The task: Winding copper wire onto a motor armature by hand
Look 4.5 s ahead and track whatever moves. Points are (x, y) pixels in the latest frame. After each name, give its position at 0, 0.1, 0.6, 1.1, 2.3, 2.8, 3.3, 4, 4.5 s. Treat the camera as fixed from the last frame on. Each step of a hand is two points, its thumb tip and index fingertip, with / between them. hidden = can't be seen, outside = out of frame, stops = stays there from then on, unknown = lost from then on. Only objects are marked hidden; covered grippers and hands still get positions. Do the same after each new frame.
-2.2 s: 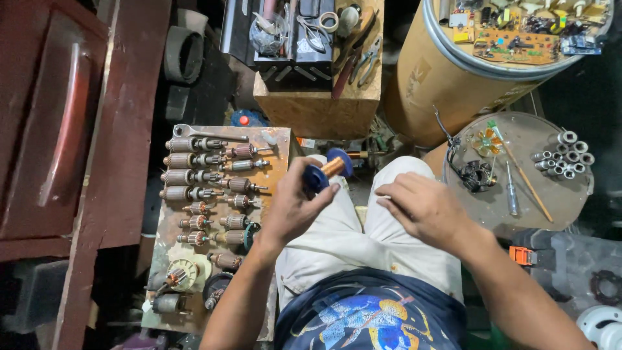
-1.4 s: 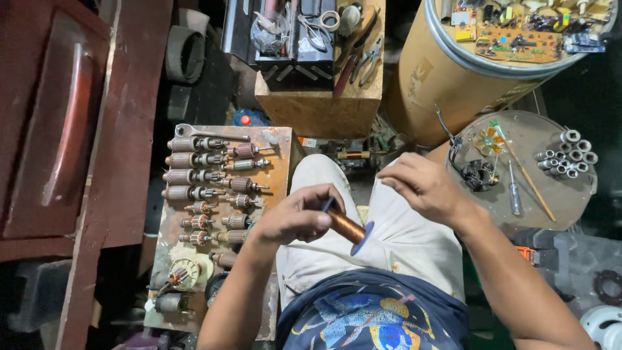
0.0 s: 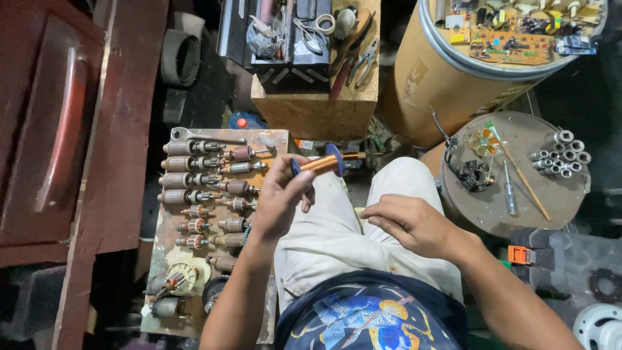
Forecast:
blue spool of copper wire: (317, 164) (317, 202) (326, 203) (321, 181) (325, 223) (329, 217) (337, 216) (337, 216) (334, 223)
left hand: (311, 174)/(308, 163) (292, 194)/(319, 193) (302, 197)/(326, 196) (297, 175)/(316, 173) (301, 220)/(329, 210) (302, 208)/(331, 207) (316, 217)/(337, 204) (339, 233)/(333, 210) (336, 236)/(330, 217)
right hand: (372, 215)/(360, 217) (375, 203)/(365, 203) (371, 208)/(360, 207) (360, 222)/(360, 225) (377, 192)/(368, 192) (368, 211)/(357, 210) (375, 196)/(363, 195) (385, 184)/(381, 184) (386, 185)/(389, 181)

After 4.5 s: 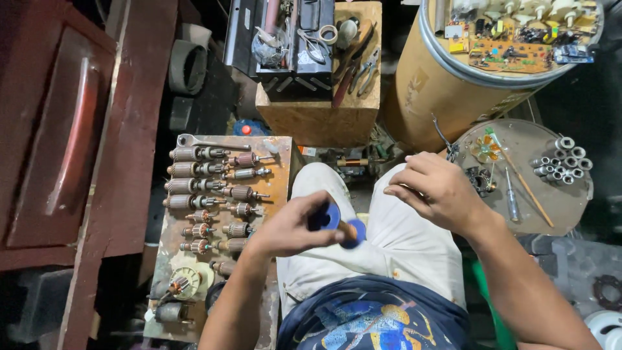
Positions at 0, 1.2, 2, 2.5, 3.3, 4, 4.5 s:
blue spool of copper wire: (337, 225) (329, 182) (341, 240) (338, 228) (328, 177) (334, 216) (323, 167)
left hand: (339, 237)/(334, 219) (339, 198)/(323, 177) (327, 244)/(343, 221) (319, 226)/(339, 212) (337, 192)/(322, 173) (316, 219)/(335, 203) (327, 187)/(310, 163)
right hand: (388, 187)/(391, 184) (381, 210)/(375, 207) (382, 196)/(375, 196) (377, 197)/(371, 197) (371, 212)/(367, 209) (374, 206)/(364, 209) (373, 218)/(365, 198)

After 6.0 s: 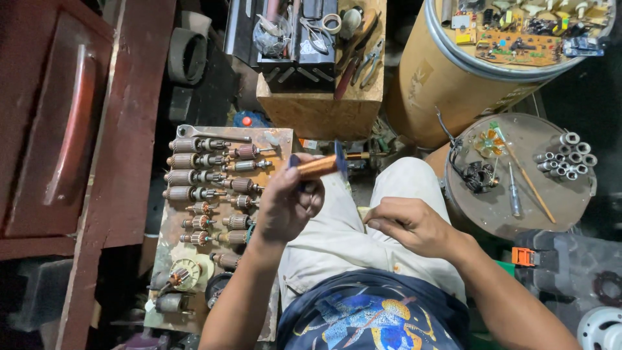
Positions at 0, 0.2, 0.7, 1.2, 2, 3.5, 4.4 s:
blue spool of copper wire: (317, 166) (335, 229) (332, 205) (338, 207) (339, 204) (353, 205) (321, 164)
left hand: (293, 168)/(312, 158) (319, 226)/(336, 208) (334, 218)/(333, 194) (339, 225)/(340, 198) (338, 221)/(338, 195) (331, 196)/(349, 193) (332, 179)/(314, 158)
right hand: (370, 220)/(363, 223) (386, 186)/(376, 184) (397, 177)/(392, 177) (403, 163)/(398, 164) (401, 164)/(396, 168) (377, 194)/(364, 196) (386, 209)/(379, 211)

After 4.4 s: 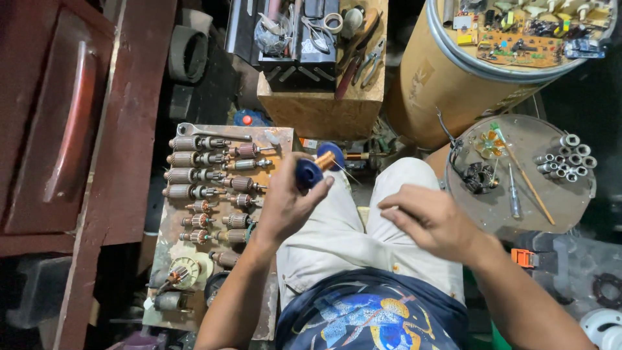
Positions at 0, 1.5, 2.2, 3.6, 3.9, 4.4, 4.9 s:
blue spool of copper wire: (320, 165) (311, 162) (355, 238) (336, 169) (329, 235) (328, 183) (336, 180)
left hand: (330, 180)/(312, 160) (287, 166)/(306, 153) (343, 243)/(354, 219) (341, 185)/(328, 164) (301, 235)/(334, 220) (300, 179)/(327, 169) (318, 185)/(327, 171)
right hand: (384, 210)/(377, 211) (375, 227)/(364, 224) (387, 183)/(379, 178) (379, 219)/(367, 215) (390, 173)/(386, 173) (386, 218)/(371, 213) (377, 219)/(369, 224)

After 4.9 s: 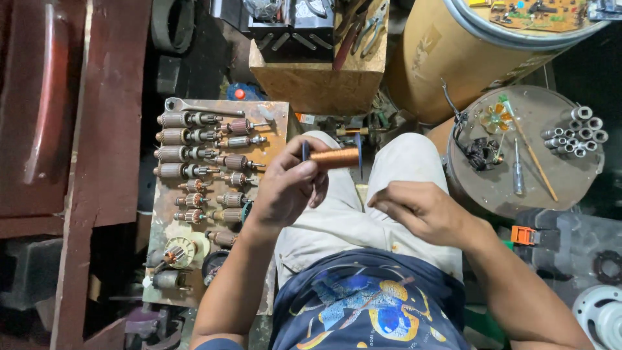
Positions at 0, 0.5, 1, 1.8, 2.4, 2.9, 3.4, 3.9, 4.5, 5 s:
blue spool of copper wire: (333, 157) (345, 193) (333, 170) (346, 215) (340, 187) (340, 212) (354, 205) (345, 230) (345, 201) (346, 189)
left hand: (314, 163)/(324, 148) (321, 195)/(345, 179) (305, 166)/(332, 159) (350, 231)/(351, 209) (344, 206)/(336, 183) (340, 230)/(341, 206) (353, 222)/(351, 197) (335, 238)/(344, 212) (347, 221)/(342, 196) (348, 208)/(344, 183)
right hand: (378, 200)/(368, 204) (377, 183)/(366, 182) (372, 208)/(358, 208) (406, 152)/(399, 150) (408, 161)/(402, 162) (400, 157)/(398, 156) (399, 160)/(391, 159) (394, 163)/(396, 158) (402, 165)/(395, 162) (399, 156)/(394, 156)

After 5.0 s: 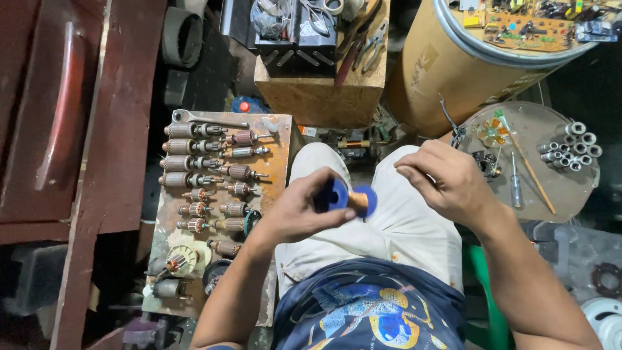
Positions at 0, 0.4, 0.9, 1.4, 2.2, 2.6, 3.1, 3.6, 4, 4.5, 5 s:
blue spool of copper wire: (349, 198) (356, 217) (357, 219) (351, 210) (340, 157) (337, 174) (337, 192) (338, 193) (338, 226) (338, 216) (346, 215)
left hand: (351, 217)/(346, 193) (343, 223)/(352, 202) (339, 222)/(353, 204) (328, 215)/(348, 198) (343, 184)/(328, 152) (345, 196)/(333, 168) (342, 214)/(333, 186) (345, 215)/(332, 187) (318, 222)/(338, 206) (311, 215)/(339, 203) (322, 211)/(346, 201)
right hand: (400, 167)/(395, 167) (388, 174)/(377, 173) (390, 174)/(381, 173) (387, 171)/(375, 167) (384, 197)/(372, 192) (400, 168)/(394, 163) (397, 170)/(391, 165) (396, 168)/(394, 164) (388, 172)/(381, 169) (385, 174)/(376, 171) (381, 184)/(372, 184)

